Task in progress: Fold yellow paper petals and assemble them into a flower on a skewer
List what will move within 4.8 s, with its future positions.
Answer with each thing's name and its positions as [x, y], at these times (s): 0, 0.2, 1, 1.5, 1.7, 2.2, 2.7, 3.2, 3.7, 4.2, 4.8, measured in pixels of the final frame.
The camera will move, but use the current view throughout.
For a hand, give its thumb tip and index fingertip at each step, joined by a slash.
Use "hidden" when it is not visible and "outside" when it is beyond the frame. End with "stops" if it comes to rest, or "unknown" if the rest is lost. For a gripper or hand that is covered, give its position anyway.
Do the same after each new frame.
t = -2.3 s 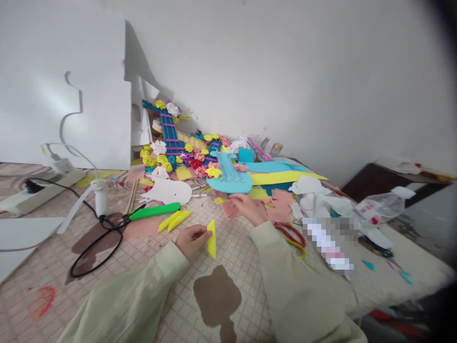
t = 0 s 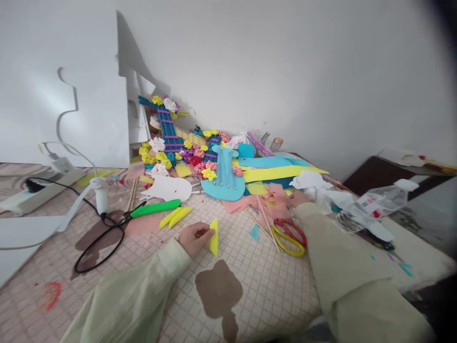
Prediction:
folded yellow paper petal: [214, 238] [213, 236] [208, 232] [213, 228] [213, 232] [213, 232] [213, 225] [215, 223] [211, 228] stops
folded yellow paper petal: [180, 216] [180, 216] [180, 216] [180, 216] [180, 216] [180, 216] [180, 216] [184, 213] [208, 220] stops
left hand: [215, 231]/[212, 236] [214, 230]/[212, 235] [208, 224]/[208, 229] [211, 221]/[217, 232] [211, 220]/[220, 231] [215, 225]/[220, 233] [214, 228]/[218, 238] [179, 215]/[177, 214] [203, 223]/[204, 227] [207, 225]/[205, 223] [210, 225]/[208, 223]

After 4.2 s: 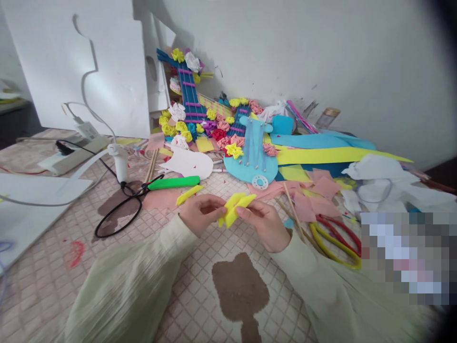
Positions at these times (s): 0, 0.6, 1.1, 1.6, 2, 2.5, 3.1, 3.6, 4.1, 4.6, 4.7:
folded yellow paper petal: [189, 195] [189, 195] [189, 195] [189, 195] [189, 195] [189, 195] [189, 195] [189, 195] [193, 192] [231, 197] [233, 199]
left hand: [229, 211]/[227, 207] [234, 212]/[230, 208] [236, 207]/[236, 215] [237, 218]/[237, 228] [234, 222]/[239, 218] [231, 217]/[235, 223] [231, 217]/[234, 225] [235, 214]/[237, 223] [186, 193]/[186, 195] [223, 203]/[221, 205] [227, 206]/[225, 209]
right hand: [238, 210]/[234, 206] [236, 209]/[236, 203] [238, 211]/[240, 209] [237, 210]/[237, 210] [238, 205]/[237, 210] [245, 206]/[242, 190] [243, 210]/[237, 202] [237, 211]/[237, 211] [239, 207]/[239, 210] [234, 215]/[231, 211] [235, 214]/[233, 209]

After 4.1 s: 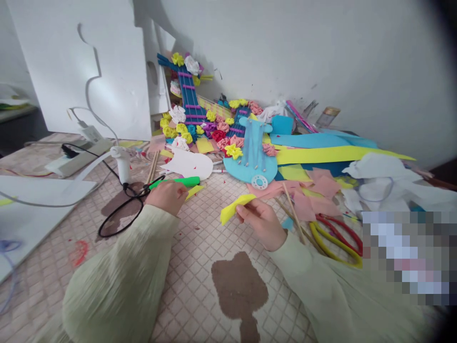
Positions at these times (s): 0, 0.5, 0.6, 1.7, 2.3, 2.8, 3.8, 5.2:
folded yellow paper petal: [193, 192] [230, 196] [231, 199] hidden hidden hidden hidden hidden
left hand: [186, 193]/[186, 196] [222, 203]/[221, 205] [225, 206]/[223, 208] [229, 212]/[228, 206] [230, 209]/[230, 206] [229, 205]/[236, 203] [237, 214]/[234, 209] [232, 218]/[233, 210]
right hand: [237, 207]/[238, 209] [233, 215]/[230, 211] [233, 213]/[231, 209] [235, 210]/[234, 201] [234, 211]/[234, 208] [246, 202]/[244, 201] [236, 209]/[236, 206] [236, 211]/[236, 206]

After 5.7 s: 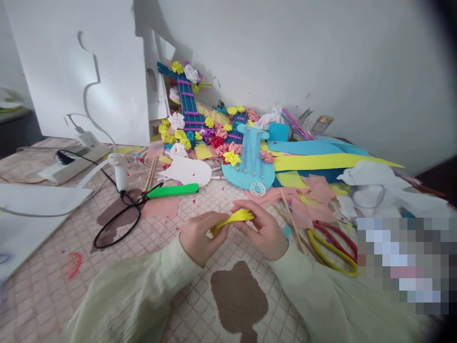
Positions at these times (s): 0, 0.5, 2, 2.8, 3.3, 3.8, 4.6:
folded yellow paper petal: [235, 218] [235, 217] [238, 215] [245, 235] [242, 238] [247, 240] [220, 206]
small white thread spool: [258, 189] [258, 189] [259, 188] [244, 221] [241, 226] [246, 224] [238, 233]
left hand: [226, 225]/[231, 221] [230, 224]/[231, 215] [228, 221]/[230, 220] [233, 235]/[237, 231] [233, 238]/[238, 233] [238, 239]/[239, 240] [220, 206]/[216, 211]
right hand: [237, 224]/[234, 206] [241, 219]/[236, 211] [257, 193]/[256, 191] [253, 216]/[247, 218] [250, 224]/[249, 225] [257, 212]/[255, 215] [241, 220]/[242, 220]

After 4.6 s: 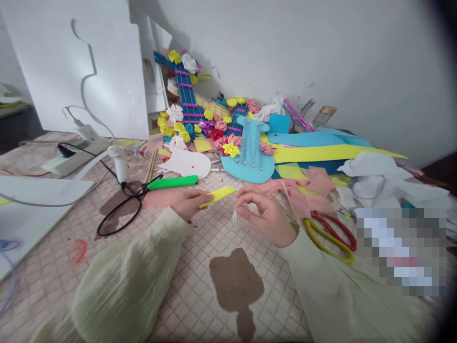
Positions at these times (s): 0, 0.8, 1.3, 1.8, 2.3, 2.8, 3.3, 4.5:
folded yellow paper petal: [218, 195] [230, 196] [228, 198] [229, 198] [230, 198] [230, 198] [231, 199] [235, 201]
left hand: [218, 196]/[214, 201] [228, 201]/[229, 199] [229, 203]/[229, 201] [230, 204]/[231, 203] [231, 204]/[232, 203] [230, 205]/[232, 204] [231, 206]/[233, 205] [233, 209]/[236, 207]

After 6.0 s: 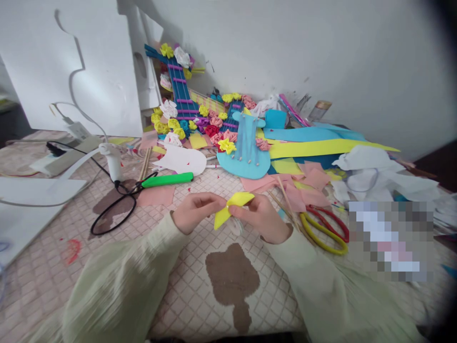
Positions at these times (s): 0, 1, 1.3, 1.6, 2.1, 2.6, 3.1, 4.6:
folded yellow paper petal: [231, 207] [222, 198] [219, 195] [220, 196] [225, 201] [227, 205] [227, 205] [220, 196]
small white thread spool: [236, 227] [230, 207] hidden hidden hidden [241, 206] [243, 205] [236, 204]
left hand: [226, 205]/[227, 208] [221, 197]/[217, 199] [218, 195]/[216, 196] [222, 196]/[218, 197] [227, 202]/[225, 203] [229, 205]/[226, 205] [230, 207]/[220, 206] [222, 200]/[221, 199]

